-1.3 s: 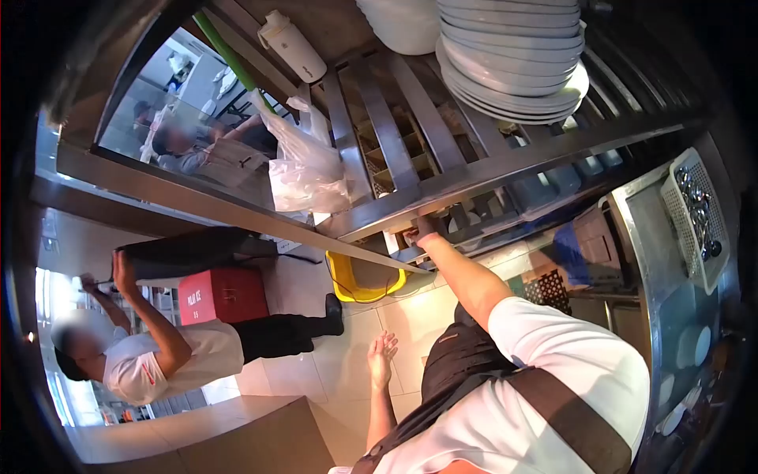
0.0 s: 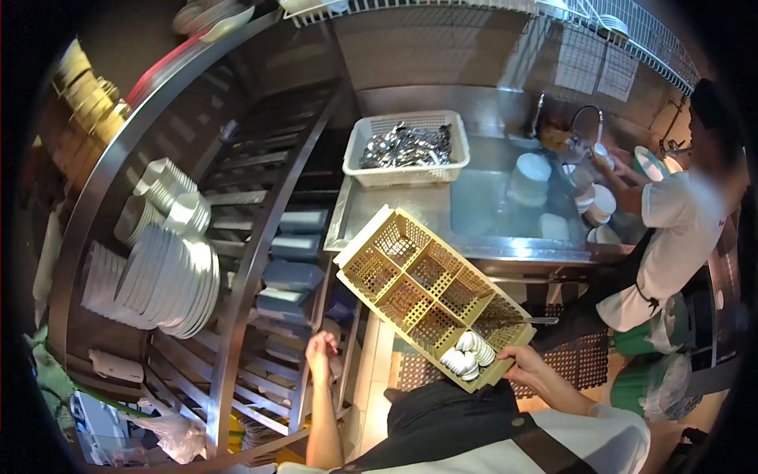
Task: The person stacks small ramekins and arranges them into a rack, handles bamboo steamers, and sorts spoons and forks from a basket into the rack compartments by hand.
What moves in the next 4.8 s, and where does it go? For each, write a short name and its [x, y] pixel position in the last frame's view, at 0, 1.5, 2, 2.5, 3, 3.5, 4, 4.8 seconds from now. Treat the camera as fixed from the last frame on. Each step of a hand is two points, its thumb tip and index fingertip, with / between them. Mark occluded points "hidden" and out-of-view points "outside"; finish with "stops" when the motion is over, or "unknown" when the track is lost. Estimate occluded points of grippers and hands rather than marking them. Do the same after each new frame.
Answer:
yellow compartment cutlery rack: [429, 296] [400, 215] stops
white soup spoon: hidden [431, 158] [444, 167] [462, 158] [481, 165] [454, 154] [470, 160] [472, 196]
stack of white soup spoons: [459, 363] [459, 363] [459, 363] hidden hidden hidden [438, 228] [443, 225]
left hand: [320, 336]/[326, 333] [411, 159]/[410, 158] [438, 164]/[438, 162] [448, 167]/[451, 174] [466, 187]/[470, 194] [447, 170]/[447, 181] [429, 206]/[430, 198] [448, 220]/[447, 198]
right hand: [499, 356]/[494, 343] [454, 190]/[456, 197] [453, 187]/[466, 184] [450, 155]/[449, 155] [470, 161]/[470, 160] [444, 159]/[445, 153] [461, 156]/[464, 153] [463, 199]/[462, 192]

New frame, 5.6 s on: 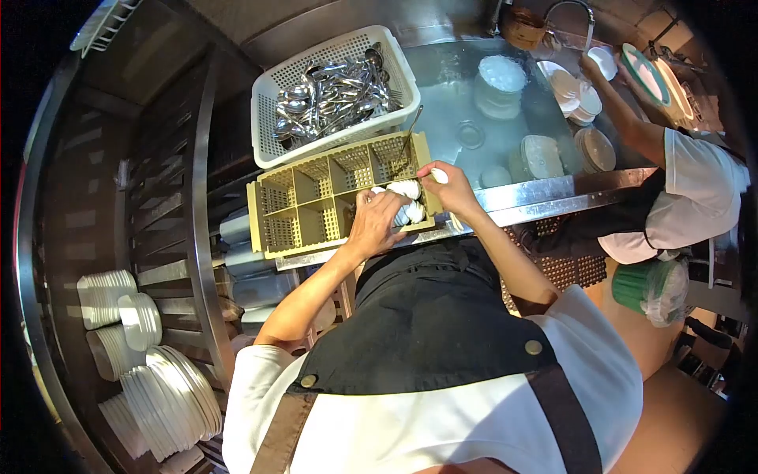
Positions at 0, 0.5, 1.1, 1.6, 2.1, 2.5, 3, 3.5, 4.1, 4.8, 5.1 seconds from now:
white soup spoon: [439, 177] [439, 174] [432, 217] [430, 211] [428, 208] [431, 207] [434, 204] [436, 195] [431, 193] stops
left hand: [401, 232]/[409, 202] [412, 231]/[414, 203] [413, 234]/[414, 202] [411, 233]/[404, 205] [408, 225]/[404, 203] [416, 227]/[407, 203] [375, 197]/[385, 180] [403, 196]/[398, 184] [405, 197]/[395, 182] [397, 201]/[391, 180] [390, 201]/[393, 180]
right hand: [423, 180]/[420, 177] [423, 180]/[418, 175] [429, 217]/[419, 205] [424, 215]/[420, 200] [420, 215]/[420, 201] [419, 212]/[420, 201] [423, 206]/[420, 202] [422, 191]/[419, 182] stops

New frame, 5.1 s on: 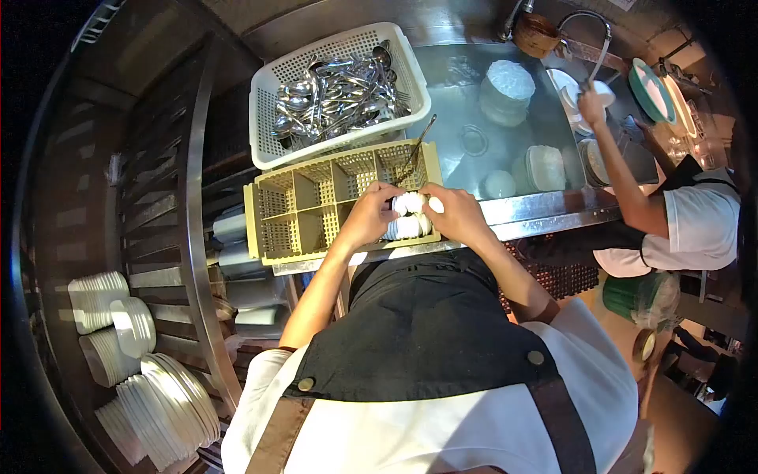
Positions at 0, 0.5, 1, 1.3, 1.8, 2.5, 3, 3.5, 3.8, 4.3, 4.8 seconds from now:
white soup spoon: [436, 205] [436, 207] [436, 206] [437, 204] [433, 205] [434, 205] [432, 204] [435, 204] [452, 153] [393, 166] [389, 206]
stack of white soup spoons: [409, 204] [408, 204] [407, 202] [408, 203] [408, 204] [408, 203] [409, 204] [407, 204] [410, 203] [390, 204] hidden
left hand: [396, 212]/[400, 191] [411, 212]/[401, 196] [401, 209]/[400, 191] [396, 208]/[398, 190] [393, 214]/[399, 195] [401, 209]/[395, 194] [401, 210]/[401, 193] [390, 211]/[394, 191] [389, 210]/[387, 203] [381, 217]/[365, 198] [385, 211]/[376, 180]
right hand: [426, 207]/[425, 194] [426, 209]/[423, 195] [425, 207]/[421, 193] [425, 205]/[420, 192] [421, 211]/[418, 191] [420, 210]/[417, 192] [418, 211]/[417, 190] [420, 209]/[418, 192] [437, 128]/[429, 135] [377, 150]/[381, 156] [391, 200]/[382, 188]

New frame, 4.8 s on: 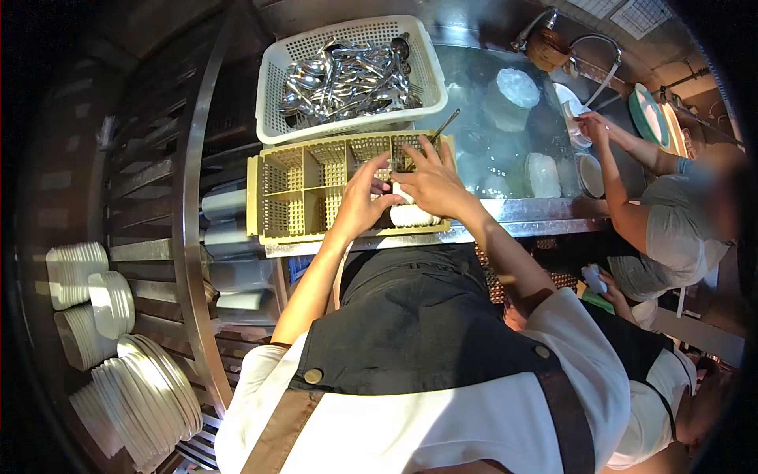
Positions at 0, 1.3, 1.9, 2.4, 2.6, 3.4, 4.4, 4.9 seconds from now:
steel ladle: hidden hidden hidden [414, 32] [399, 52] outside [255, 143] [251, 140]
left hand: [401, 196]/[395, 164] [397, 196]/[407, 180] [413, 201]/[413, 182] [390, 104]/[389, 92] [397, 64]/[398, 54] outside [257, 129]/[255, 124] [263, 78]/[254, 72]
right hand: [406, 186]/[397, 174] [435, 178]/[457, 145] [432, 183]/[432, 164] [481, 159]/[466, 157] [525, 163]/[505, 164] [502, 66]/[500, 47] [308, 184]/[304, 161] [415, 176]/[412, 165]

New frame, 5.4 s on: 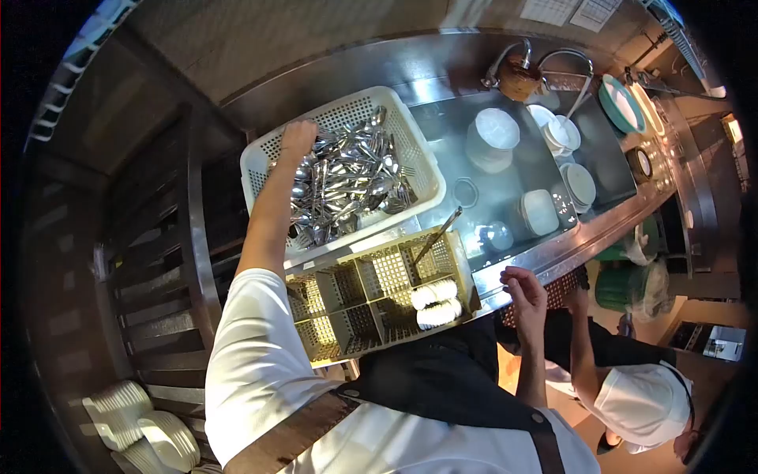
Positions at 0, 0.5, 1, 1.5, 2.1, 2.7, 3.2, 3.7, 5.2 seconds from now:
steel ladle: [310, 137] [269, 88] [321, 272] [262, 295] [257, 266] hidden hidden hidden hidden
left hand: [310, 134]/[309, 133] [259, 96]/[251, 95] [349, 276]/[324, 263] [275, 285]/[256, 276] [273, 266]/[255, 258] [284, 232]/[282, 230] [283, 192]/[280, 188] outside unknown
right hand: [510, 281]/[506, 272] [518, 252]/[515, 235] [382, 323]/[365, 304] [371, 342]/[345, 311] [474, 259]/[466, 241] [450, 295]/[441, 289] [473, 289]/[467, 280] [644, 314]/[616, 308] unknown

